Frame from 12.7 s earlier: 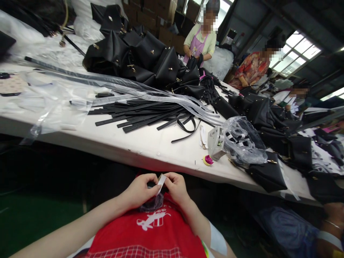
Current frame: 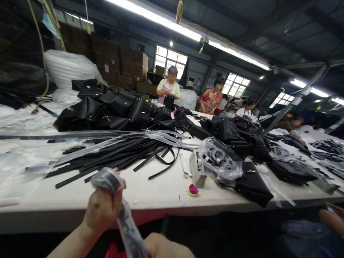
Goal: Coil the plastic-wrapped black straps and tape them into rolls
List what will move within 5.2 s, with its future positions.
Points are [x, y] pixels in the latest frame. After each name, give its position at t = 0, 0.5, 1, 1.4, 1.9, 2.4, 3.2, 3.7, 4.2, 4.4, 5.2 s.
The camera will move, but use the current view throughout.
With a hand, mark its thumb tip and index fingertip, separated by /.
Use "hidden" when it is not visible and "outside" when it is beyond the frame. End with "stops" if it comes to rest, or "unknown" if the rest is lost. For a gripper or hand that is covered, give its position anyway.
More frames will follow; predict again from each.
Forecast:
plastic-wrapped black strap: [116, 197] [134, 218] [142, 201] [148, 210] [135, 233] outside [147, 251] [147, 256] outside stops
bunch of white paper strips: [185, 165] [185, 165] [185, 165] [185, 165] [185, 165] [185, 165] [184, 158] [181, 163] [174, 172] stops
left hand: [123, 188]/[123, 188] [129, 195]/[138, 227] [142, 210]/[143, 202] [151, 209]/[144, 226] [142, 208]/[142, 240] [151, 231]/[153, 235] [150, 236]/[153, 243] [151, 237]/[155, 245] stops

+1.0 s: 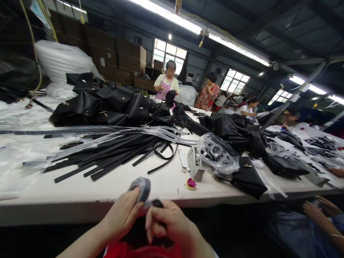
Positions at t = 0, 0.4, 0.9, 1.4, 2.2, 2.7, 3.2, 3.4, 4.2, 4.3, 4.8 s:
plastic-wrapped black strap: [141, 193] [147, 203] [134, 224] [141, 253] [146, 240] [146, 245] [144, 251] stops
bunch of white paper strips: [183, 160] [183, 160] [183, 160] [183, 160] [182, 154] [179, 159] [172, 167] stops
left hand: [141, 203]/[142, 195] [149, 201]/[143, 218] [141, 200]/[141, 230] [150, 222]/[152, 226] [149, 227]/[152, 234] stops
right hand: [151, 214]/[143, 235] [162, 195]/[163, 190] [144, 220]/[141, 217] [142, 241]/[151, 237] [182, 163]/[183, 163] [184, 168]/[183, 166] [177, 171]/[177, 173] [177, 170]/[178, 172] [177, 170]/[178, 171] [177, 170]/[178, 171] [175, 168]/[177, 168]

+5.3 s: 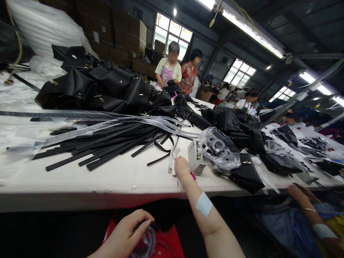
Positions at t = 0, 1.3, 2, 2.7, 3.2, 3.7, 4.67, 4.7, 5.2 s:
plastic-wrapped black strap: [144, 242] [144, 244] [142, 243] [140, 244] [133, 244] [134, 242] [132, 243] [132, 243] [130, 246]
white and tan paper strip: hidden hidden hidden [181, 153] [146, 240] [150, 221] [148, 236] [149, 236] [138, 236]
left hand: [151, 221]/[154, 225] [153, 221]/[156, 225] [151, 222]/[155, 225] [149, 221]/[152, 223] [139, 215]/[139, 219] [140, 214]/[139, 222] [138, 214]/[139, 219] stops
right hand: [177, 161]/[176, 162] [177, 166]/[177, 168] [177, 165]/[177, 168] [185, 158]/[184, 157] outside/[147, 237] [159, 248]/[151, 215] [143, 235]/[145, 237] [143, 235]/[145, 238] [136, 235]/[138, 239]

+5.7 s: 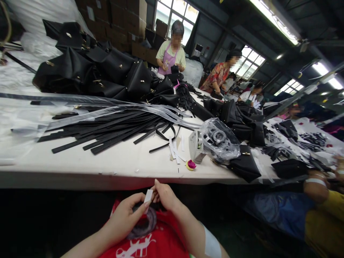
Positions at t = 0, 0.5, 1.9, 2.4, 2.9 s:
plastic-wrapped black strap: [143, 221] [144, 220] [150, 212] [151, 213] [155, 199]
white and tan paper strip: [148, 197] [148, 197] [153, 202] [153, 207] [154, 199]
left hand: [151, 201]/[148, 210] [150, 199]/[146, 209] [155, 200]/[155, 197] [156, 204]/[156, 201] [156, 195]/[158, 190]
right hand: [151, 183]/[148, 198] [151, 193]/[148, 201] [173, 194]/[168, 183] [206, 154]/[204, 154] [205, 156]/[202, 161]

